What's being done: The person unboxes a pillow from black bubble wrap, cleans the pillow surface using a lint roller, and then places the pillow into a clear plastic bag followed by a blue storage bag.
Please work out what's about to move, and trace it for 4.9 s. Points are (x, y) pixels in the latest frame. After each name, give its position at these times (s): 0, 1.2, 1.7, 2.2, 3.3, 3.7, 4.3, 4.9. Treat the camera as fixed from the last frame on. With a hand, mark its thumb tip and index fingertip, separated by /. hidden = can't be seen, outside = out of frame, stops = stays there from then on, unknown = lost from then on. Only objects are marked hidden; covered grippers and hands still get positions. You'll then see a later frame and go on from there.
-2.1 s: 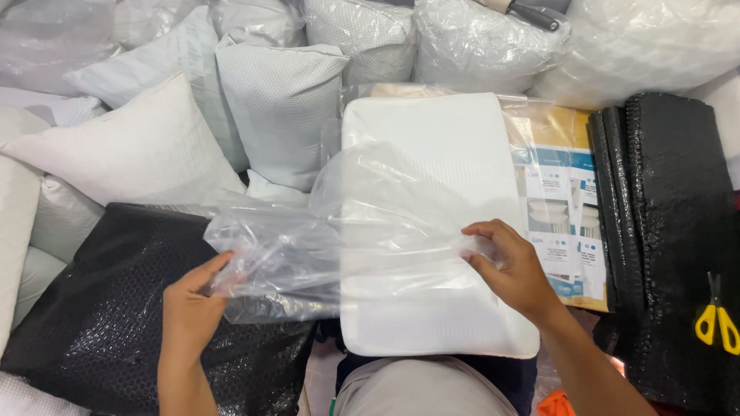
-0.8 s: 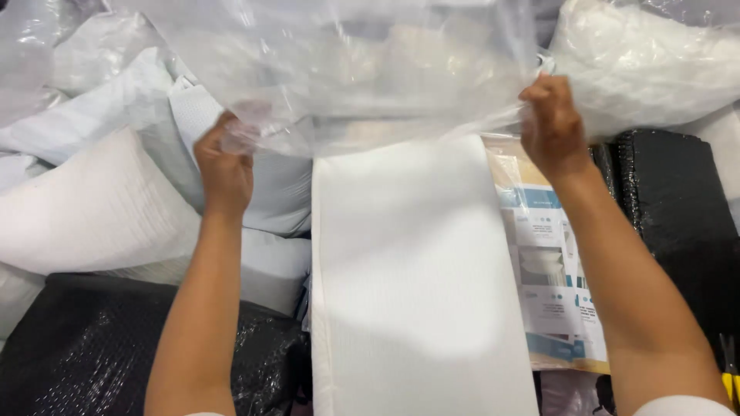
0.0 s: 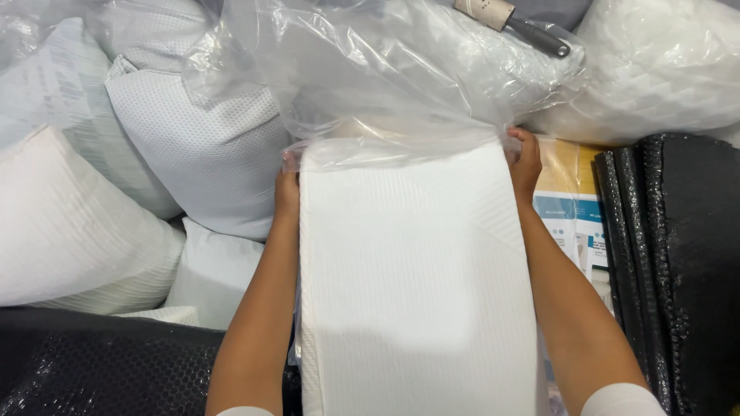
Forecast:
white rectangular foam pillow: (414, 295) (430, 308) (432, 332) (441, 344) (436, 360) (436, 352) (426, 162) (423, 162)
clear plastic bag: (376, 81) (423, 251) (433, 302) (438, 328) (434, 366) (435, 354) (425, 184) (419, 185)
left hand: (287, 149)/(305, 153) (307, 383)/(330, 375) (264, 376)/(276, 346) (346, 405)/(313, 354) outside/(306, 390) outside/(301, 398) (378, 346)/(332, 271) (350, 291)/(302, 260)
right hand: (509, 147)/(508, 136) (541, 381)/(544, 355) (598, 408)/(591, 361) (536, 388)/(540, 350) outside/(550, 370) outside/(557, 375) (477, 343)/(521, 276) (492, 294)/(538, 272)

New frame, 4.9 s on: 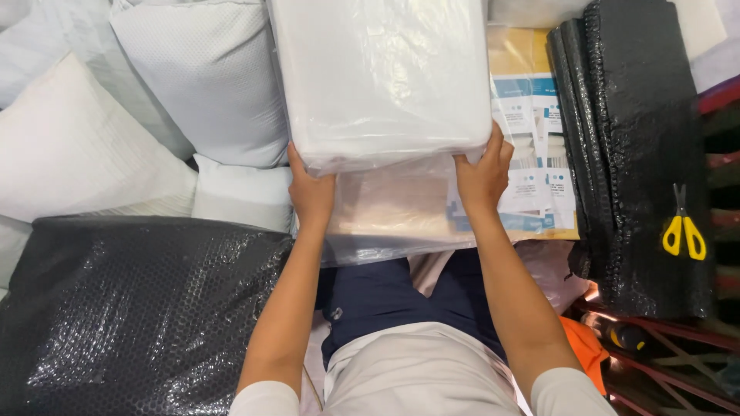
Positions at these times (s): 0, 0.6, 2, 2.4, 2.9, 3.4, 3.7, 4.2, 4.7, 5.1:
white rectangular foam pillow: (382, 40) (389, 64) (392, 89) (394, 89) (391, 91) (393, 101) (392, 99) (387, 80) (387, 62) (388, 106)
clear plastic bag: (382, 64) (389, 86) (397, 117) (398, 114) (394, 116) (399, 126) (396, 123) (394, 105) (392, 89) (392, 130)
left hand: (334, 164)/(291, 144) (326, 195)/(301, 181) (316, 246)/(316, 239) (338, 202)/(310, 186) (330, 193)/(304, 183) (310, 241)/(299, 228) (309, 243)/(299, 233) (325, 213)/(301, 183) (320, 223)/(295, 200) (318, 259)/(292, 224)
right hand: (455, 153)/(491, 125) (460, 159)/(500, 126) (524, 208)/(524, 196) (495, 182)/(520, 166) (490, 182)/(504, 167) (521, 208)/(526, 202) (521, 219)/(526, 216) (523, 224)/(535, 220) (507, 201)/(526, 189) (529, 229)/(533, 225)

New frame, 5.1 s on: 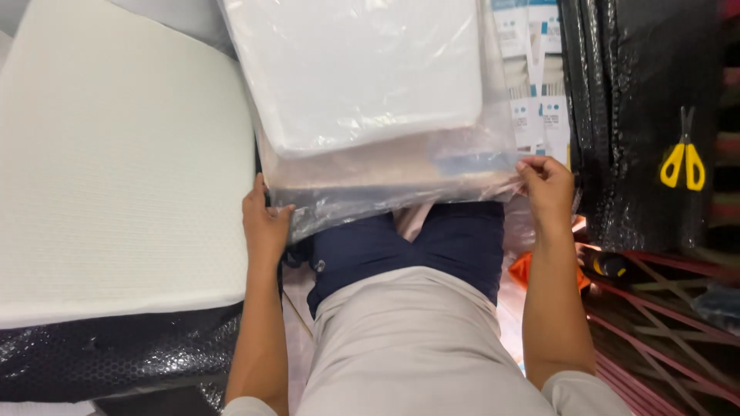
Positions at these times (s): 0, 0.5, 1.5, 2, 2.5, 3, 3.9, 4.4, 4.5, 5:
white rectangular foam pillow: (356, 29) (359, 43) (356, 39) (358, 32) outside outside (373, 43) (366, 34) (360, 7) outside
clear plastic bag: (364, 60) (370, 75) (365, 70) (368, 61) (360, 27) outside (372, 73) (371, 67) (370, 48) outside
left hand: (294, 214)/(261, 178) (293, 225)/(268, 190) (280, 203)/(272, 198) (267, 188)/(254, 173) (298, 168)/(268, 131) (292, 117)/(261, 83) (276, 150)/(255, 137) (265, 172)/(258, 163) (265, 171)/(258, 164) (266, 194)/(263, 179)
right hand: (518, 166)/(522, 161) (523, 172)/(527, 169) (520, 158)/(521, 156) (509, 145)/(538, 126) (460, 148)/(487, 93) (449, 119)/(481, 79) (494, 121)/(498, 119) (499, 142)/(504, 139) (499, 144)/(505, 141) (489, 168)/(495, 159)

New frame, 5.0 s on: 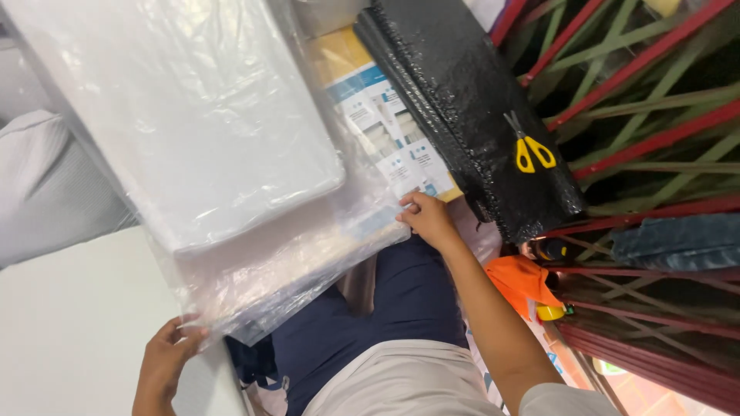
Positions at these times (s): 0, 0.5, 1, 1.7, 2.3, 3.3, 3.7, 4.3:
white rectangular foam pillow: (179, 87) (237, 140) stops
clear plastic bag: (202, 121) (251, 164) stops
yellow-handled scissors: (528, 144) (528, 146) (522, 144) (580, 185) (585, 159) (581, 148) stops
small piece of clear tape: hidden hidden hidden (585, 92) (564, 104) (555, 106) (552, 103) (549, 103)
left hand: (204, 328)/(199, 314) (219, 259)/(213, 248) (491, 128)/(489, 120) (581, 82)/(575, 86) (554, 94)/(551, 96) (550, 104)/(548, 103) (546, 102)/(544, 102) (546, 104)/(542, 105)
right hand: (399, 216)/(401, 206) (517, 165)/(529, 160) (518, 162)/(538, 161) (567, 202)/(570, 198) (582, 186)/(584, 182) (584, 170)/(591, 169) (579, 170)/(588, 169) (580, 163)/(589, 167)

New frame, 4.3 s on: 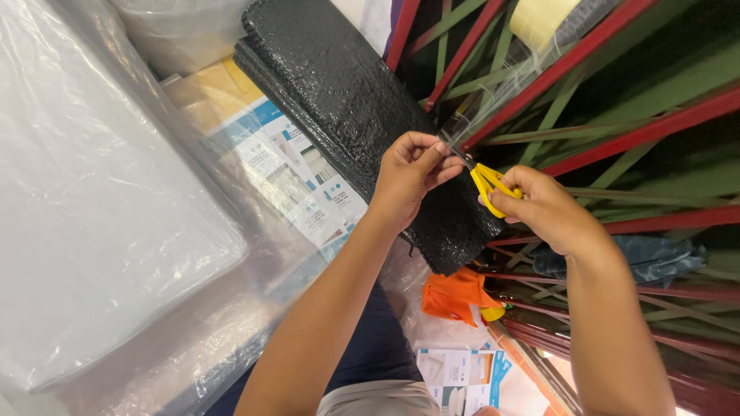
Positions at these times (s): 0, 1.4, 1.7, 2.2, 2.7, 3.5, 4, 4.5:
clear plastic bag: (106, 225) (106, 225) (106, 225) (106, 225) (106, 225) (171, 289) (158, 272) (138, 258)
yellow-handled scissors: (483, 177) (442, 182) stops
small piece of clear tape: (447, 144) (252, 304) (248, 356) (249, 402) outside (280, 354) (278, 343) hidden
left hand: (444, 146)/(441, 145) (248, 301)/(238, 294) (262, 370)/(254, 349) (263, 403)/(257, 380) (239, 415)/(247, 392) (192, 399)/(188, 387) (181, 401)/(182, 390) (174, 403)/(176, 394)
right hand: (488, 197)/(498, 197) (424, 201)/(418, 191) (259, 378)/(232, 382) outside outside (287, 349)/(297, 349) (283, 341)/(278, 340) (267, 329)/(249, 339)

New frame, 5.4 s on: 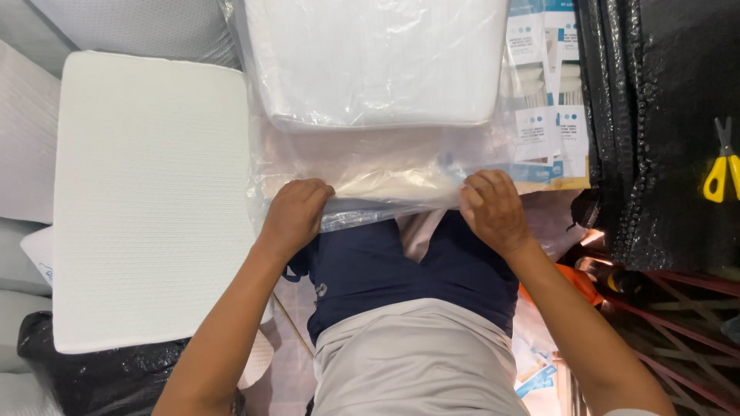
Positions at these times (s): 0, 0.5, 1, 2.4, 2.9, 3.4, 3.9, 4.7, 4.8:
clear plastic bag: (379, 60) (380, 73) (385, 79) (384, 23) (385, 37) (383, 22) (379, 17) (373, 2) outside
left hand: (326, 196)/(332, 192) (320, 217)/(325, 202) (271, 205)/(276, 202) (233, 157)/(234, 151) (307, 151)/(299, 117) (380, 134)/(377, 122) (375, 123)/(376, 111) (326, 141)/(330, 120) (310, 142)/(313, 125)
right hand: (463, 190)/(464, 189) (488, 198)/(490, 192) (508, 201)/(507, 195) (550, 134)/(580, 104) (548, 113)/(583, 88) (550, 122)/(587, 93) (438, 130)/(461, 100) (428, 109)/(446, 75) (427, 110)/(446, 74)

